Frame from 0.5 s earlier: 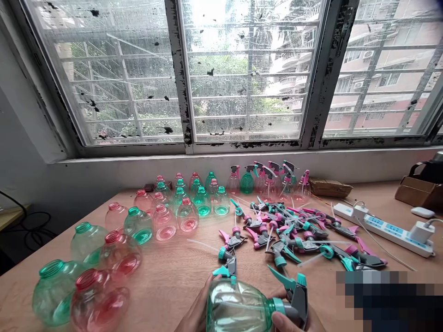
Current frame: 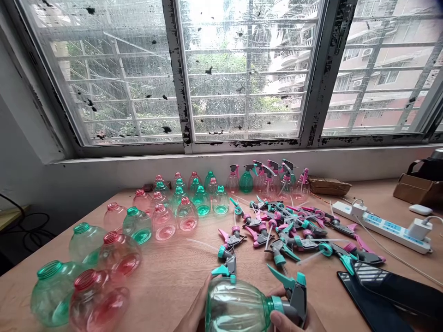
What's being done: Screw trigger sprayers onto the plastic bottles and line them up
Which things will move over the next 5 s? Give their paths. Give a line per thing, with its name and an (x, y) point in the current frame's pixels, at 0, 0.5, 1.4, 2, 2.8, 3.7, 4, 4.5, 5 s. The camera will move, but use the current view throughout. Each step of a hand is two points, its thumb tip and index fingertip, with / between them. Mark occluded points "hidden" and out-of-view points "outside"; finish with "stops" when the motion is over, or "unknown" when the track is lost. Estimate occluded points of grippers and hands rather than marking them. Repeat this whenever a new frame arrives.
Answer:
green spray bottle with teal trigger: (246, 305) (246, 311) (247, 310) (246, 312) (247, 317) (258, 318) (254, 182) (247, 183) (248, 185)
left hand: (211, 300)/(221, 270) outside/(208, 273) outside/(211, 274) outside/(206, 271) outside/(212, 274) outside/(211, 282) outside/(222, 285) outside/(227, 292) outside/(230, 292)

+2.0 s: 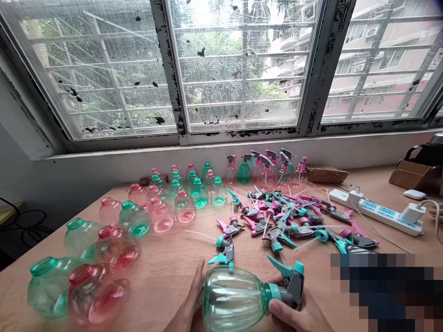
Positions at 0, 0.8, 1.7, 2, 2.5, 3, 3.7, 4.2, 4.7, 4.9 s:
green spray bottle with teal trigger: (244, 298) (244, 302) (255, 303) (251, 172) (244, 174) stops
pink plastic bottle: (184, 207) (184, 207) (184, 207) (184, 207) (184, 207) (184, 207) (183, 215) (218, 298) (214, 307) (215, 313)
left hand: outside/(204, 261) outside/(210, 264) outside/(209, 272) outside/(220, 274) outside/(225, 280) outside/(228, 280) outside/(225, 278) (192, 326)/(193, 255) outside/(218, 273) outside/(218, 276)

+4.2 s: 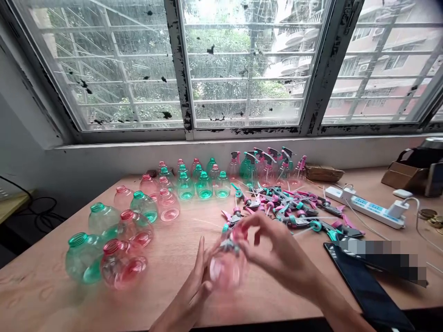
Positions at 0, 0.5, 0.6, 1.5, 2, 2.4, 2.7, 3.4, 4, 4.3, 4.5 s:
pink plastic bottle: (227, 265) (222, 274) (223, 278) (217, 259) (225, 263) (231, 261) (234, 268) (234, 270) (232, 277) (234, 273) (233, 273)
pink and grey trigger sprayer: (234, 219) (234, 219) (234, 219) (321, 220) (296, 248) (286, 264) (283, 269) (283, 265) (282, 272) (283, 264) (283, 265)
left hand: (207, 283)/(203, 234) (233, 301)/(225, 248) (232, 310)/(225, 250) (223, 271)/(212, 238) (231, 283)/(223, 245) (224, 278)/(226, 245) (235, 296)/(224, 248) (229, 292)/(221, 246) (225, 300)/(217, 245) (227, 296)/(220, 247) (227, 302)/(209, 242)
right hand: (237, 242)/(239, 234) (242, 219)/(234, 210) (244, 223)/(233, 212) (328, 216)/(293, 211) (308, 253)/(283, 254) (262, 276)/(261, 254) (262, 276)/(260, 260) (263, 270)/(263, 266) (262, 279)/(259, 266) (265, 270)/(261, 268) (266, 270)/(263, 264)

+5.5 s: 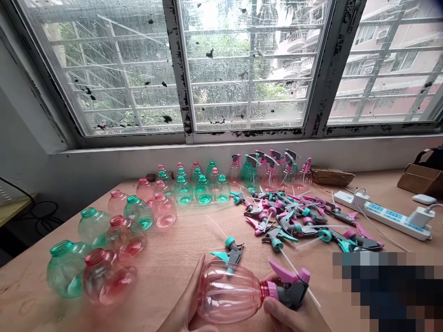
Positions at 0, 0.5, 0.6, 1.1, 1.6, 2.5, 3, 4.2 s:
left hand: (212, 329)/(208, 254) outside/(205, 258) (211, 331)/(209, 259) outside/(212, 259) (215, 331)/(209, 258) (213, 322)/(222, 262) (212, 311)/(219, 260) (219, 325)/(213, 258)
right hand: (265, 297)/(263, 288) (263, 299)/(261, 289) (262, 298)/(261, 289) (265, 292)/(263, 287) (267, 288)/(266, 285) (267, 297)/(263, 282) stops

